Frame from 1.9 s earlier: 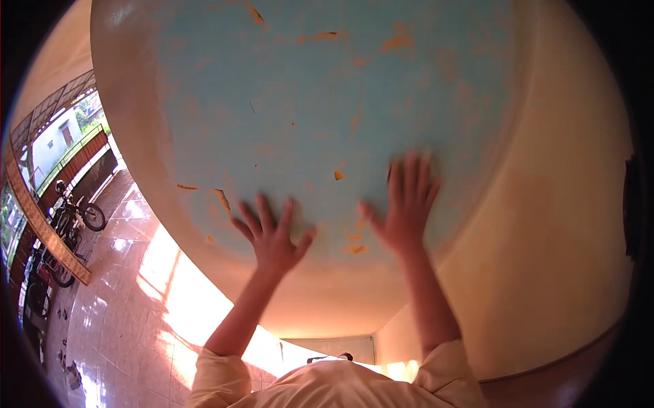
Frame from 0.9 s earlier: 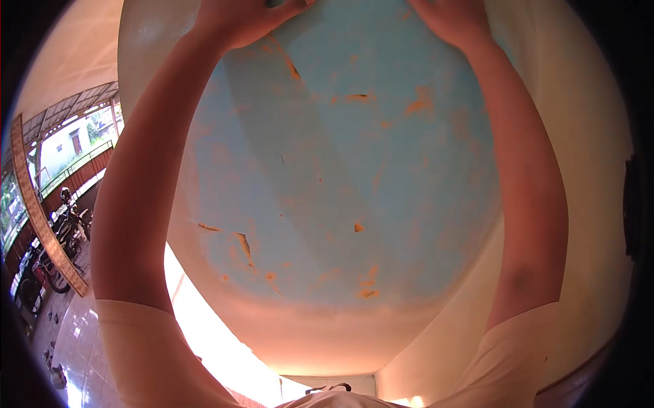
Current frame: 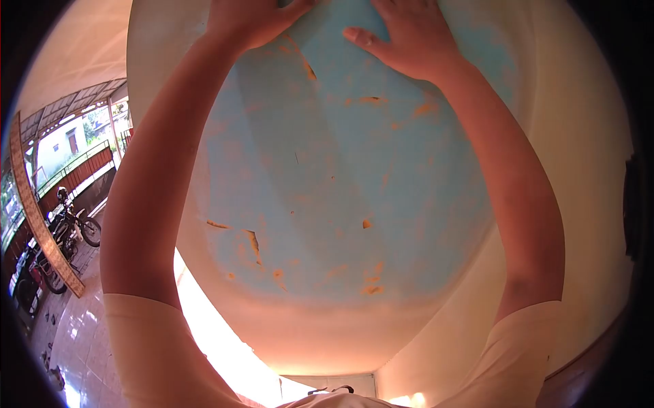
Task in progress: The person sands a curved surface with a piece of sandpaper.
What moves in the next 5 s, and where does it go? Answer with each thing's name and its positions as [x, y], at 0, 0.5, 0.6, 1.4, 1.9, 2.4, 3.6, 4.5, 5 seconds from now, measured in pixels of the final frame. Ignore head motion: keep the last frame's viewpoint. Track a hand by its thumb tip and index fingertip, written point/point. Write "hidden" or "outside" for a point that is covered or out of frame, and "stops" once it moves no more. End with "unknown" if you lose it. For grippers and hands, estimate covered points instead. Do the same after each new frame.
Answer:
right hand: [366, 14]/outside [393, 10]/outside outside outside outside [268, 28]/outside [258, 6]/outside outside [226, 17]/outside

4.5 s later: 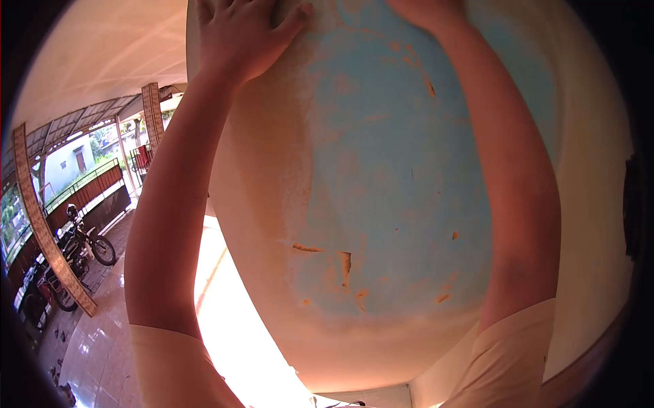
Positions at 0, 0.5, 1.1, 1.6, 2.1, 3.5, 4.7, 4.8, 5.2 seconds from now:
folded piece of sandpaper: hidden hidden [337, 61] [355, 244] [368, 307] [492, 244] [444, 310] [443, 308] [431, 319]
left hand: [302, 10]/outside [299, 61]/[277, 12] [293, 181]/[273, 135] [316, 302]/[298, 280] [314, 320]/[302, 302] [391, 310]/[367, 288] [401, 308]/[391, 286] stops
right hand: outside [342, 19]/outside [330, 129]/[304, 73] [356, 287]/[334, 262] [350, 333]/[347, 309] [464, 267]/[480, 244] [420, 326]/[431, 309] [419, 324]/[430, 308] [404, 334]/[417, 316]

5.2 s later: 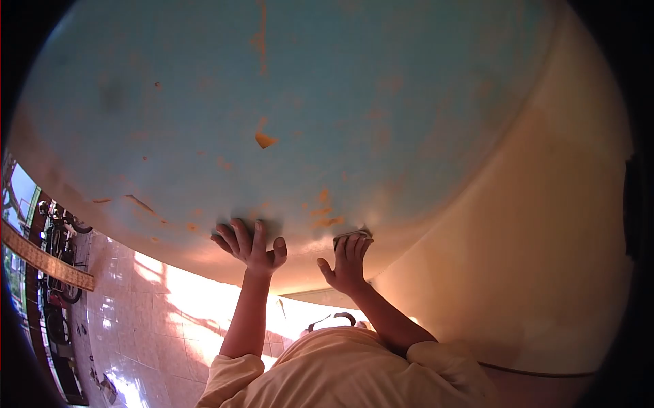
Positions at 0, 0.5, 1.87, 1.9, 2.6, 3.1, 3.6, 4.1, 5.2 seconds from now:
folded piece of sandpaper: [353, 238] [348, 244] [320, 191] [319, 198] [277, 256] [287, 252] [361, 216] [418, 182] [459, 156]
left hand: [279, 240]/[254, 217] [279, 240]/[256, 218] [218, 246]/[193, 228] [218, 247]/[194, 229] [223, 258]/[207, 242] [225, 269]/[199, 245] [287, 253]/[260, 225] [282, 246]/[255, 223] unknown
right hand: [315, 257]/[335, 232] [318, 259]/[332, 238] [279, 236]/[287, 200] [278, 234]/[288, 199] [262, 276]/[255, 257] [270, 274]/[263, 255] [324, 237]/[336, 213] [377, 207]/[394, 174] [414, 187]/[438, 151]

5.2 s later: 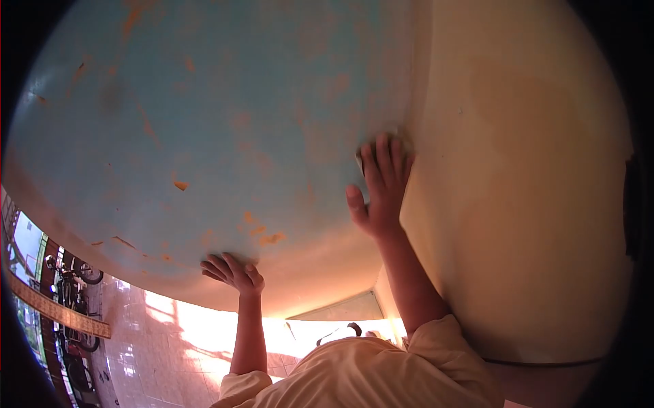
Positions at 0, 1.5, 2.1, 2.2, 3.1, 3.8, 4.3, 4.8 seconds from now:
folded piece of sandpaper: [383, 151] [349, 220] [233, 60] outside outside hidden hidden hidden
right hand: [342, 193]/[362, 152] [316, 240]/[329, 218] [222, 137]/[201, 76] [222, 45]/outside [204, 24]/outside [146, 43]/[115, 42] [137, 14]/outside unknown

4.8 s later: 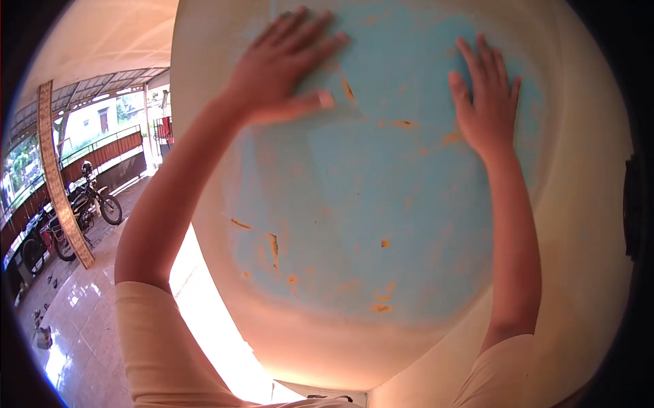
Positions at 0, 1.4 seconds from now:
left hand: [329, 104]/[343, 40] [301, 184]/[305, 123]
right hand: [450, 79]/[459, 44] [447, 52]/[456, 15]

